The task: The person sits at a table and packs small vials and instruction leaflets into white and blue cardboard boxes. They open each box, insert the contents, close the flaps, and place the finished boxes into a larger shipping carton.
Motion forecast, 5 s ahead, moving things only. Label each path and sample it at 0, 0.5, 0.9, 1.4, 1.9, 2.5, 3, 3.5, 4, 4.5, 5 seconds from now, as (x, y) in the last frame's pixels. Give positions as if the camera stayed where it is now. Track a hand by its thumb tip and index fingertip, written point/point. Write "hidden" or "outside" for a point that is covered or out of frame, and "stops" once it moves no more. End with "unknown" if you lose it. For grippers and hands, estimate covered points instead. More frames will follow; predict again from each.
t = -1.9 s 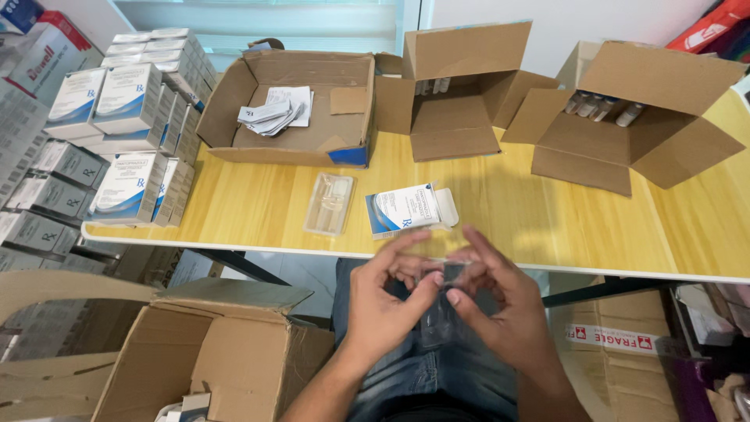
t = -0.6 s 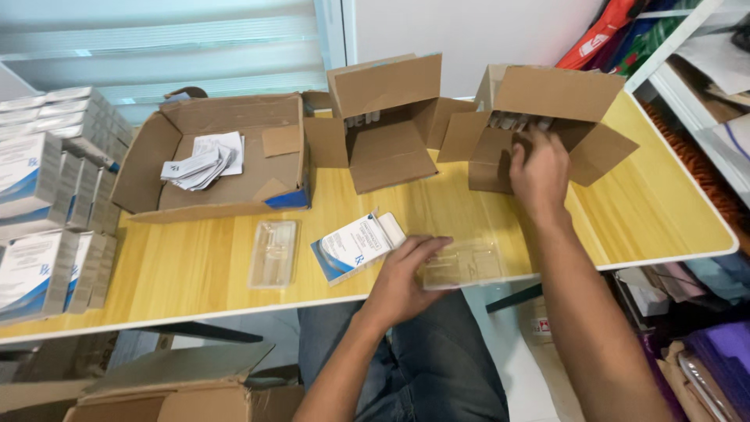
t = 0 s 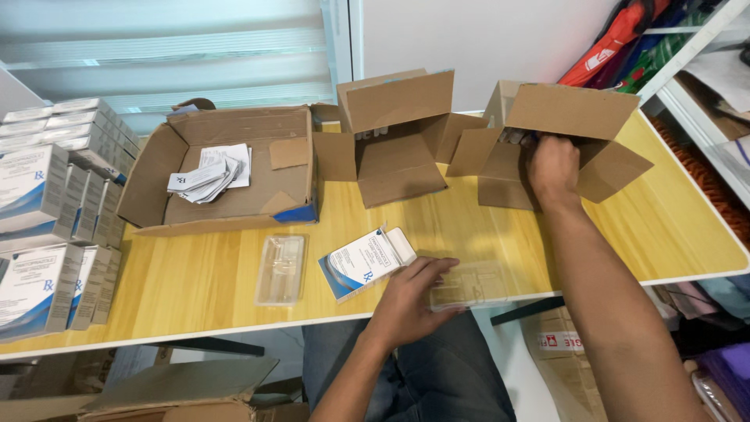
clear plastic tray: (466, 285) (456, 271) (454, 269) (455, 271) (453, 267) (452, 268) (456, 274) (373, 271) (382, 264) stops
small vial with blue cap: hidden (478, 237) (453, 276) (448, 278) (440, 276) (440, 277) (446, 283) (359, 281) (369, 275) (373, 272) (374, 270)
left hand: (461, 312)/(455, 260) (448, 292)/(433, 247) (452, 292)/(439, 253) (451, 298)/(439, 250) (450, 295)/(436, 248) (448, 295)/(436, 247) (458, 300)/(439, 255) (373, 292)/(344, 252) (380, 288)/(354, 246) (382, 292)/(350, 240) (381, 291)/(349, 236)
right hand: (531, 145)/(540, 146) (496, 247)/(491, 228) (467, 281)/(468, 263) (467, 286)/(467, 268) (459, 297)/(452, 273) (448, 299)/(441, 277) (480, 281)/(484, 238) (385, 270)/(384, 234) (403, 228)/(402, 214) (387, 143)/(400, 131) (389, 124)/(396, 107)

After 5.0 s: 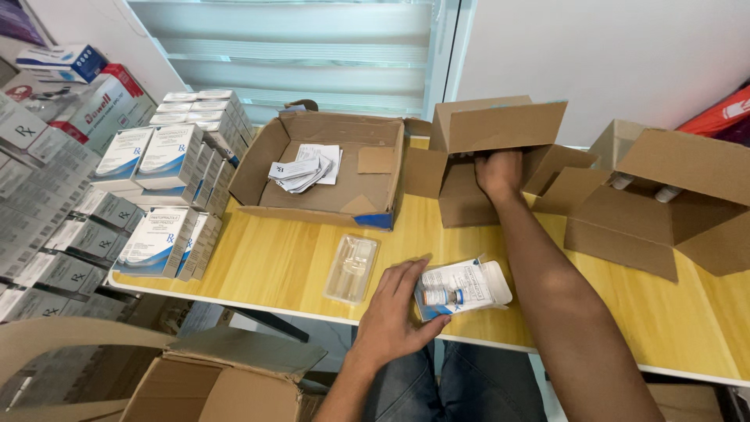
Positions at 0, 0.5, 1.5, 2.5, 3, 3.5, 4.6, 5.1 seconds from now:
clear plastic tray: (455, 290) (456, 292) (460, 297) (457, 298) (459, 298) (462, 298) (521, 293) (529, 272)
small vial with blue cap: (442, 297) (443, 299) (447, 306) (445, 308) (447, 308) (448, 307) (507, 303) (516, 271)
small clear ampoule with white label: hidden hidden (451, 286) (445, 292) (448, 292) (450, 290) (507, 286) (529, 259)
white and blue medicine box: (454, 287) (454, 287) (454, 287) (454, 287) (454, 287) (458, 306) (450, 301) (460, 300)
left hand: (444, 319)/(424, 257) (445, 321)/(426, 259) (443, 328)/(424, 280) (439, 329)/(427, 281) (440, 328)/(430, 282) (442, 327)/(440, 296) (430, 330)/(430, 268) (438, 329)/(427, 264)
right hand: (478, 153)/(488, 137) (480, 155)/(482, 150) (471, 281)/(477, 275) (476, 297)/(468, 284) (479, 286)/(479, 266) (478, 289)/(477, 269) (533, 285)/(534, 271) (552, 284)/(562, 275)

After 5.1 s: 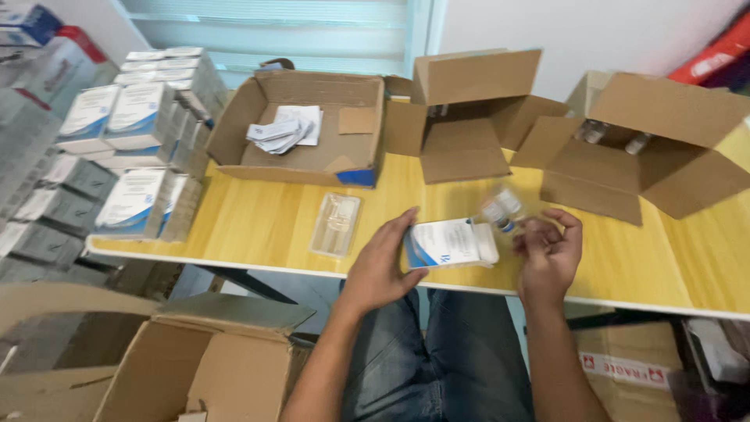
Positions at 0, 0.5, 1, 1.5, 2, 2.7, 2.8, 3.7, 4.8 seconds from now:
clear plastic tray: (511, 218) (438, 240) (446, 231) (446, 231) (446, 231) (446, 231) (446, 231) hidden hidden
small vial with blue cap: (498, 217) (423, 241) hidden hidden hidden hidden hidden hidden hidden
small clear ampoule with white label: (511, 204) (422, 226) hidden hidden hidden hidden hidden hidden hidden
folded white instruction leaflet: hidden hidden hidden (248, 131) (261, 133) (303, 111) (320, 116) (440, 219) (444, 231)
left hand: (424, 273)/(412, 210) (426, 277)/(393, 212) (312, 145)/(279, 98) (261, 152)/(246, 139) (257, 149)/(249, 143) (290, 126)/(303, 111) (292, 117)/(291, 106) (425, 212)/(418, 189) (425, 225)/(422, 218)
right hand: (532, 227)/(542, 218) (456, 222)/(465, 206) (306, 137)/(282, 112) (269, 150)/(251, 128) (278, 135)/(273, 134) (307, 115)/(312, 112) (332, 104)/(338, 102) (459, 199)/(459, 184) (443, 262)/(440, 225)

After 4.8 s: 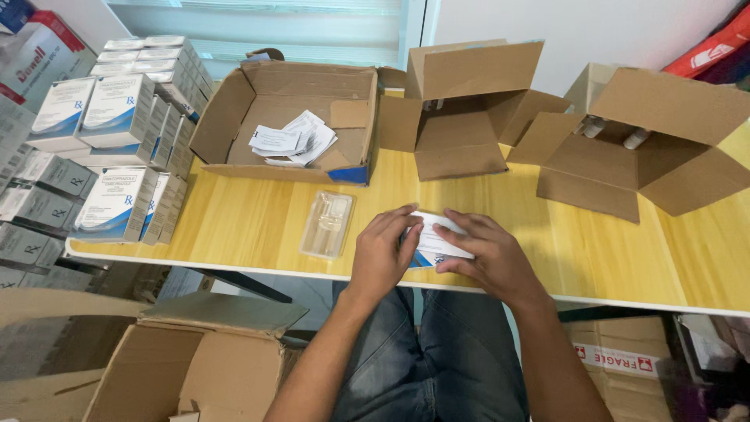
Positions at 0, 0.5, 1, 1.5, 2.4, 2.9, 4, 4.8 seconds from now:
clear plastic tray: hidden (500, 250) (509, 270) (508, 275) (499, 273) hidden hidden hidden
white and blue medicine box: (429, 254) (448, 243) (446, 249) (444, 255) (444, 258) (444, 259) (447, 248) (451, 254)
folded white instruction leaflet: (439, 234) (500, 240) (511, 264) (510, 268) (503, 265) hidden hidden hidden
left hand: (419, 229)/(416, 221) (449, 270)/(426, 209) (439, 273)/(427, 213) (432, 282)/(430, 223) (432, 284)/(428, 227) (435, 288)/(432, 227) (439, 279)/(428, 226) (434, 284)/(433, 228)
right hand: (439, 267)/(436, 228) (494, 265)/(497, 237) (511, 294)/(506, 265) (513, 292)/(503, 269) (502, 295)/(492, 276) (459, 281)/(463, 250) (477, 264)/(480, 243) (482, 281)/(500, 230)

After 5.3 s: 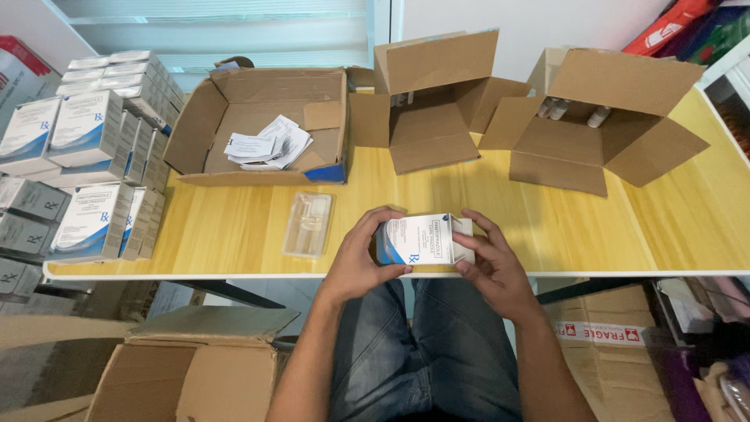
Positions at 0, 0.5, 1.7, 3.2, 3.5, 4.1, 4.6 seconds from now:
white and blue medicine box: (416, 240) (419, 243) (420, 237) (411, 234) (417, 230) (308, 227) (50, 243)
left hand: (408, 271)/(400, 216) (411, 273)/(404, 218) (414, 268)/(399, 217) (402, 263)/(391, 217) (400, 259)/(392, 217) (312, 270)/(257, 250) (85, 278)/outside
right hand: (458, 262)/(454, 234) (457, 257)/(459, 220) (450, 262)/(454, 222) (419, 256)/(419, 207) (431, 251)/(432, 205) (357, 206)/(356, 178) (89, 248)/(75, 202)

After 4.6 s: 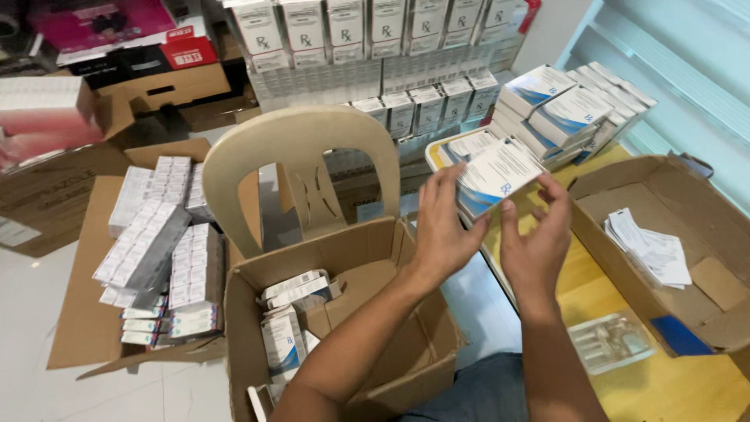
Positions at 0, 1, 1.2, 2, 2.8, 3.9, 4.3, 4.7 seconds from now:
white and blue medicine box: (497, 177) (497, 160) stops
white and blue medicine box: (327, 374) (327, 374) (327, 374) (331, 371) (414, 365) outside outside outside
left hand: (485, 215)/(462, 163) (416, 263)/(408, 236) (363, 348)/(369, 329) (324, 371)/(341, 343) (415, 388)/(402, 320) outside outside outside
right hand: (509, 204)/(545, 177) (460, 389)/(464, 362) (395, 399)/(396, 373) (380, 399)/(382, 374) (395, 399)/(400, 371) outside outside outside

